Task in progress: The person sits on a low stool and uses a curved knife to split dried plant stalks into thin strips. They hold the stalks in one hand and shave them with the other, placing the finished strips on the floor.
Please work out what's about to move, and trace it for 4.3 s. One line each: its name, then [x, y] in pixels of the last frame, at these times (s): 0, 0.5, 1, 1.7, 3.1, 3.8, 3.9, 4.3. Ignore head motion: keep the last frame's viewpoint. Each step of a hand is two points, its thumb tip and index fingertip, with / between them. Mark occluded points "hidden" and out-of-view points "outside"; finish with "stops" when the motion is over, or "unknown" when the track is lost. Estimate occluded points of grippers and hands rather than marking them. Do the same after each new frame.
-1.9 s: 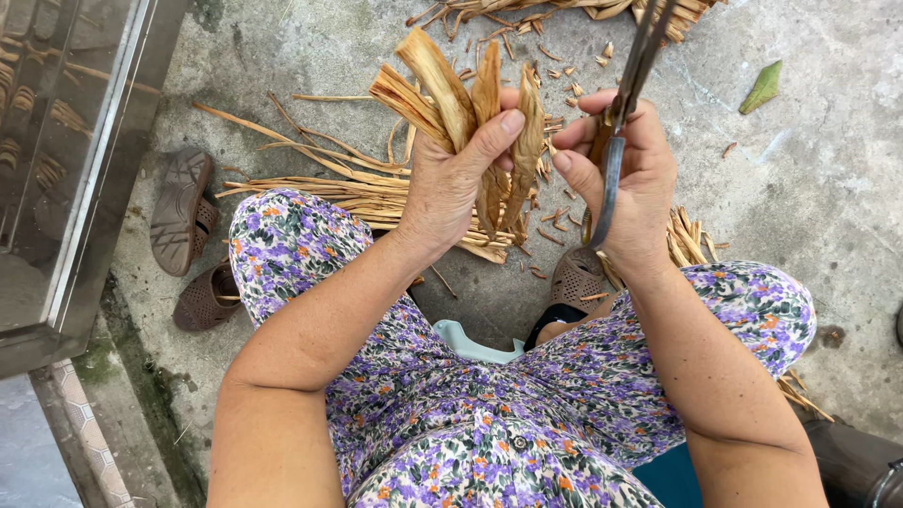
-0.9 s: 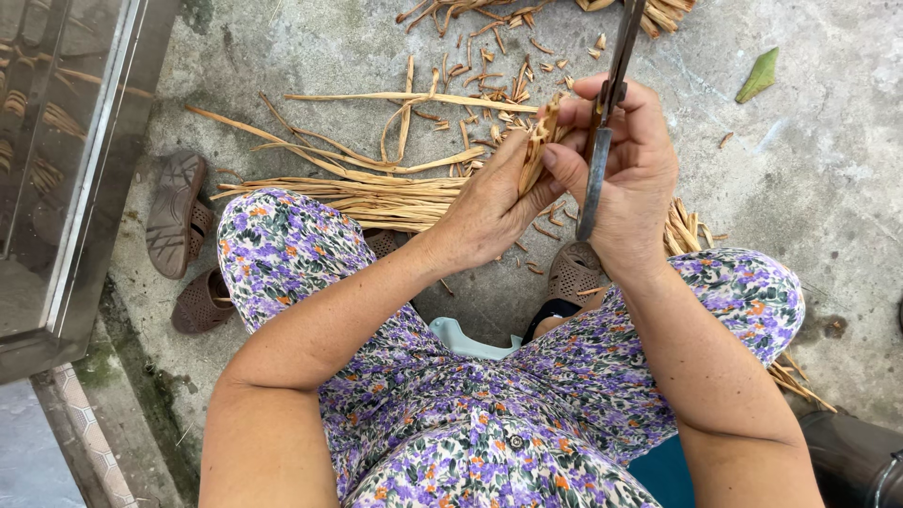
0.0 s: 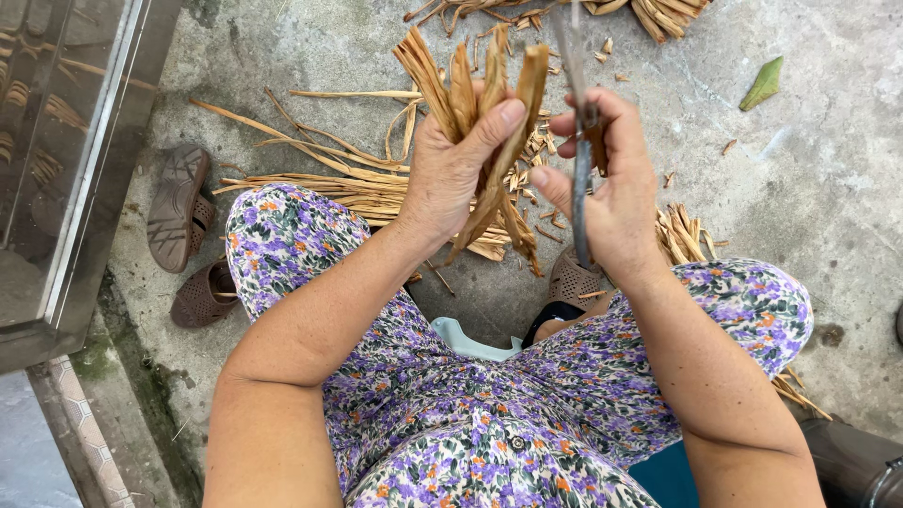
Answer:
large metal scissors: [583, 124] [549, 139] [550, 139] [629, 117] [621, 95] [545, 140] stops
bunch of dried stalks: [483, 124] [478, 118] [477, 115] [506, 142] [513, 135] [483, 127] stops
left hand: [511, 113]/[518, 104] [503, 104]/[516, 93] [500, 102]/[512, 95] [535, 131]/[535, 99] [550, 144]/[540, 122] [505, 102]/[506, 93] [505, 101]/[506, 95] [512, 103]/[518, 96]
right hand: [527, 173]/[579, 101] [500, 183]/[556, 114] [512, 184]/[544, 129] [552, 162]/[597, 108] [557, 133]/[590, 79] [500, 186]/[549, 110] [497, 187]/[547, 111] [507, 185]/[536, 125]

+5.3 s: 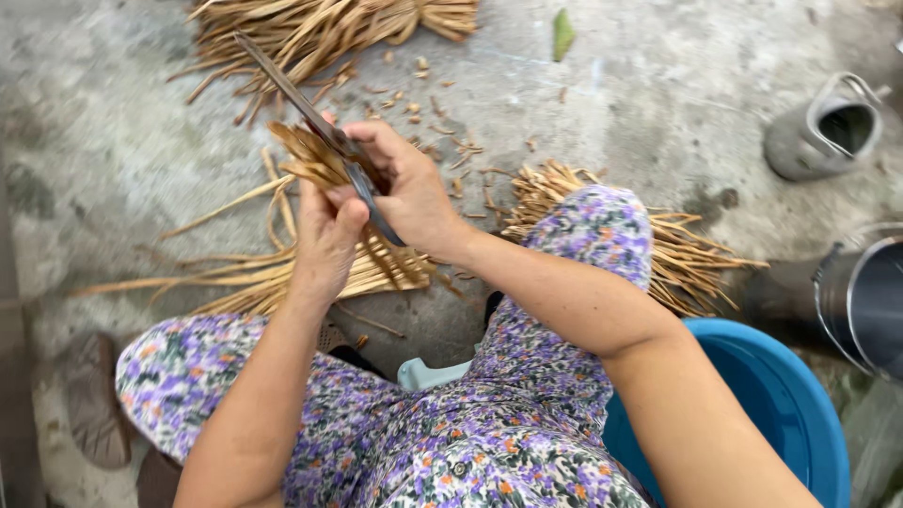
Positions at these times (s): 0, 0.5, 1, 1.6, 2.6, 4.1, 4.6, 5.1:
large metal scissors: [343, 150] [527, 158] [636, 163] hidden [482, 126] [444, 87] [422, 106] [437, 91]
bunch of dried stalks: [336, 176] [568, 190] [724, 199] hidden hidden hidden hidden hidden
bunch of dried stalks: hidden hidden hidden hidden [296, 250] [391, 179] [373, 180] [371, 180]
left hand: [357, 202]/[320, 124] [384, 224]/[358, 172] [336, 254]/[325, 229] [322, 232]/[316, 225] [365, 221]/[352, 209] [393, 171]/[397, 144] [388, 167]/[397, 159] [405, 169]/[402, 159]

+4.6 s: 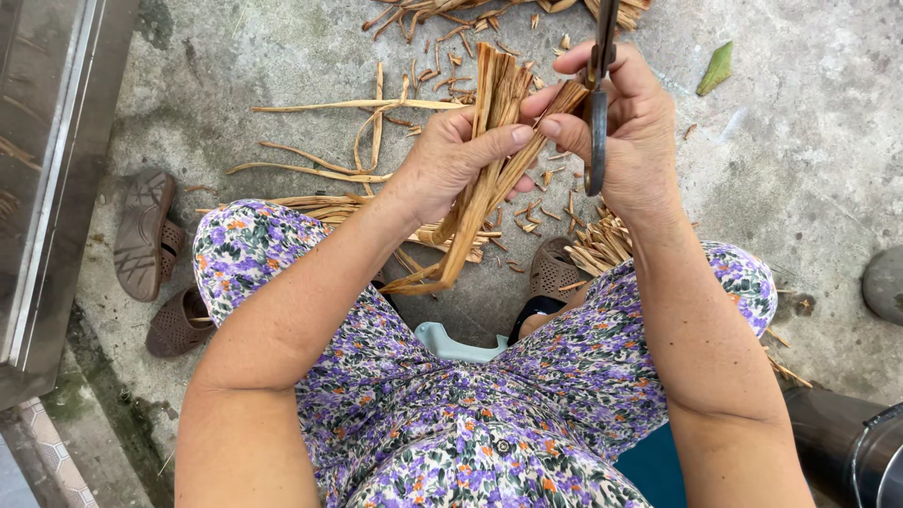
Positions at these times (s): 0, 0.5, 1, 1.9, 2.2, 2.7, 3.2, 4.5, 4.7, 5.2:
large metal scissors: [597, 78] [622, 66] [573, 96] [525, 125] [591, 87] [568, 97] [580, 84] [514, 123] [513, 126] [576, 104]
bunch of dried stalks: [497, 138] [493, 137] [462, 121] [455, 108] [453, 115] [483, 146] [470, 143] [442, 113] [440, 114] [461, 120]
left hand: [519, 131]/[527, 126] [533, 141]/[532, 128] [497, 103]/[496, 93] [485, 85]/[479, 77] [467, 83]/[485, 70] [510, 141]/[505, 46] [489, 125]/[490, 119] [471, 86]/[471, 84] [471, 87]/[469, 85] [472, 91]/[488, 83]
right hand: [547, 123]/[570, 67] [559, 101]/[589, 57] [519, 148]/[564, 69] [489, 168]/[515, 110] [531, 117]/[561, 82] [507, 135]/[541, 82] [511, 122]/[542, 74] [472, 171]/[506, 100] [474, 168]/[501, 109] [512, 133]/[540, 98]

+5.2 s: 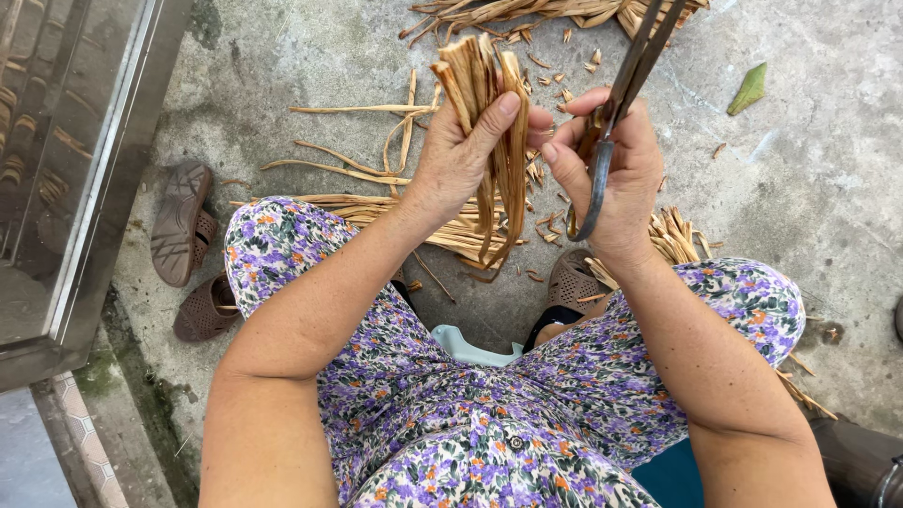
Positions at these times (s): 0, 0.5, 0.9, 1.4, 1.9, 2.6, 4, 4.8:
large metal scissors: [608, 120] [618, 114] [622, 109] [632, 104] [631, 113] [621, 122] [607, 137] [631, 117]
bunch of dried stalks: [494, 130] [527, 164] [527, 174] [503, 165] [504, 155] [511, 161] stops
left hand: [507, 103]/[522, 96] [556, 164]/[550, 94] [528, 143]/[559, 141] [488, 91]/[499, 111] [539, 139]/[543, 111] [538, 148]/[540, 122] [538, 149]/[527, 135] [531, 148]/[522, 139]
right hand: [543, 145]/[573, 113] [549, 141]/[593, 103] [558, 142]/[589, 97] [566, 138]/[596, 97] [561, 143]/[602, 98] [551, 143]/[599, 106] [560, 150]/[592, 110] [549, 151]/[603, 89]

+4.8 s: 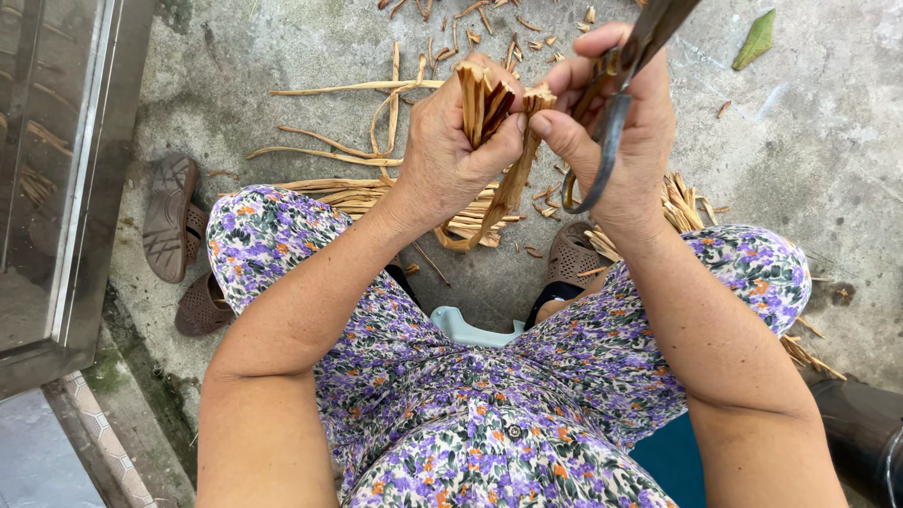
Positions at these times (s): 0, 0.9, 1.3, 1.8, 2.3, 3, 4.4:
large metal scissors: [622, 78] [533, 102] [533, 103] [611, 74] [565, 80] [617, 59] [549, 94]
bunch of dried stalks: [502, 134] [453, 102] [450, 95] [476, 110] [515, 115] [492, 127] [461, 108]
left hand: [518, 118]/[508, 109] [487, 70]/[482, 66] [483, 65]/[480, 58] [500, 65]/[503, 57] [547, 143]/[532, 63] [524, 112]/[524, 95] [491, 68]/[487, 60]
right hand: [536, 121]/[591, 48] [491, 162]/[534, 84] [493, 157]/[530, 95] [541, 109]/[571, 70] [512, 109]/[550, 59] [545, 103]/[580, 47] [520, 138]/[546, 67]

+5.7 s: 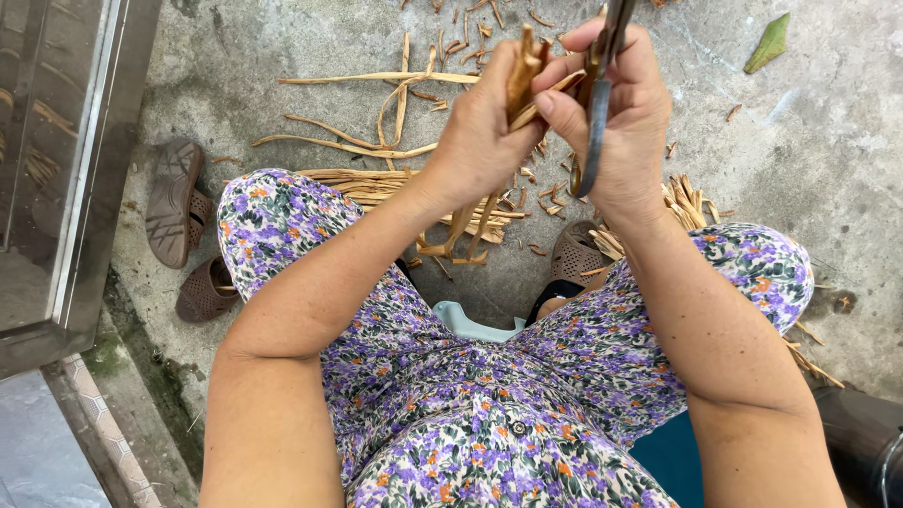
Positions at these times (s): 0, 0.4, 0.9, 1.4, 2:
large metal scissors: [600, 68] [662, 54] [666, 50] [627, 64] [578, 109]
bunch of dried stalks: [519, 110] [508, 126] [506, 127] [471, 105] [450, 109]
left hand: [555, 111]/[539, 55] [543, 120]/[546, 108] [542, 118]/[542, 99] [513, 73]/[513, 70] [495, 81]/[493, 79]
right hand: [531, 98]/[571, 49] [578, 94]/[616, 18] [578, 88]/[616, 15] [567, 99]/[593, 41] [557, 162]/[561, 116]

